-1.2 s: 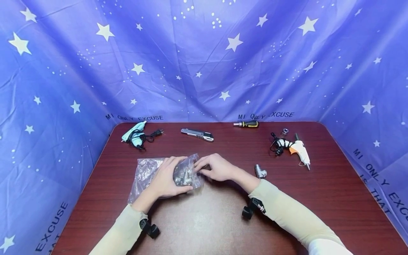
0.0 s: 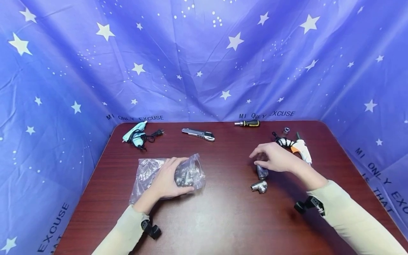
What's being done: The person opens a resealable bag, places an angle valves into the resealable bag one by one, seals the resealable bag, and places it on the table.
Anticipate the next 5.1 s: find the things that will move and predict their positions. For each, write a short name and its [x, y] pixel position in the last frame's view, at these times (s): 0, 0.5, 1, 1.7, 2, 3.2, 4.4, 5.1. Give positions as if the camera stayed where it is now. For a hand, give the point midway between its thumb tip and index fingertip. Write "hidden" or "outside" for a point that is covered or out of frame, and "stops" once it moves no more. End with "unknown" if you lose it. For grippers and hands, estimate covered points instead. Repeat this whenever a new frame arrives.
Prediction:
silver angle valve: [262, 171] [262, 171] [260, 170] [231, 163] [214, 166] hidden hidden hidden
right hand: [256, 161] [264, 172] [262, 171] [232, 164] [216, 167] [196, 175] [233, 166] [256, 178]

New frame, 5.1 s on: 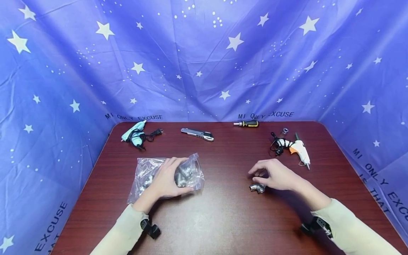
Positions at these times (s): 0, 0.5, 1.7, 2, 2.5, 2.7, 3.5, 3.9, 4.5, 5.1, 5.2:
silver angle valve: [258, 188] [258, 186] [223, 166] [212, 166] [199, 170] [197, 171] hidden hidden hidden hidden hidden
left hand: [193, 174] [193, 174] [193, 175] [193, 175] [193, 175] [193, 175] [194, 175] [194, 175] [196, 152] [196, 158] [196, 156]
right hand: [255, 178] [259, 188] [223, 168] [211, 169] [198, 172] [197, 172] [198, 175] [198, 175] [204, 192] [201, 196] [203, 195]

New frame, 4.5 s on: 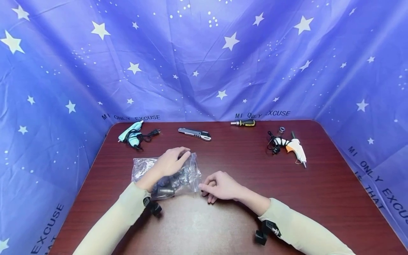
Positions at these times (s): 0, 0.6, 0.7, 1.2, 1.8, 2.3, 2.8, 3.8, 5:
clear resealable plastic bag: [166, 177] [168, 178] [168, 177] [179, 174] [199, 158] [210, 158] [213, 164] [213, 170] [214, 169]
left hand: [193, 152] [194, 157] [194, 156] [192, 145] [187, 131] [188, 140] [190, 147] [196, 146] [201, 147]
right hand: [202, 192] [198, 196] [200, 195] [214, 181] [236, 150] [249, 136] [249, 140] [202, 145] [210, 146]

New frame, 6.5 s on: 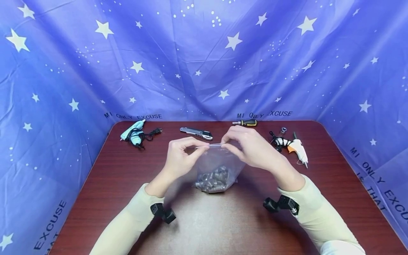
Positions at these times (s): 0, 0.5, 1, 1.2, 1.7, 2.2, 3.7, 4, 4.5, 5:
clear resealable plastic bag: [217, 166] [217, 166] [218, 166] [218, 166] [219, 165] [218, 165] [220, 163] [219, 162] [218, 159] [216, 155]
left hand: [211, 147] [210, 146] [210, 146] [209, 146] [208, 145] [207, 145] [208, 162] [208, 162] [206, 158] [205, 158]
right hand: [225, 145] [232, 145] [238, 145] [240, 145] [247, 145] [252, 145] [259, 142] [255, 142] [236, 161] [229, 164]

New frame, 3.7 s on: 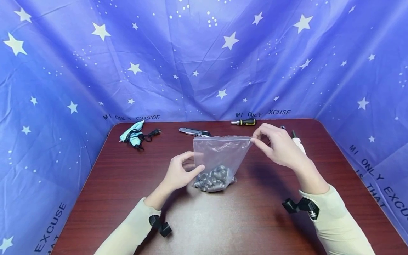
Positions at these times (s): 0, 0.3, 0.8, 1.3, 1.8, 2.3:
clear resealable plastic bag: [218, 163] [217, 161] [216, 159] [215, 155] [215, 161] [219, 167]
right hand: [256, 141] [253, 142] [235, 161] [228, 163] [231, 160] [234, 165]

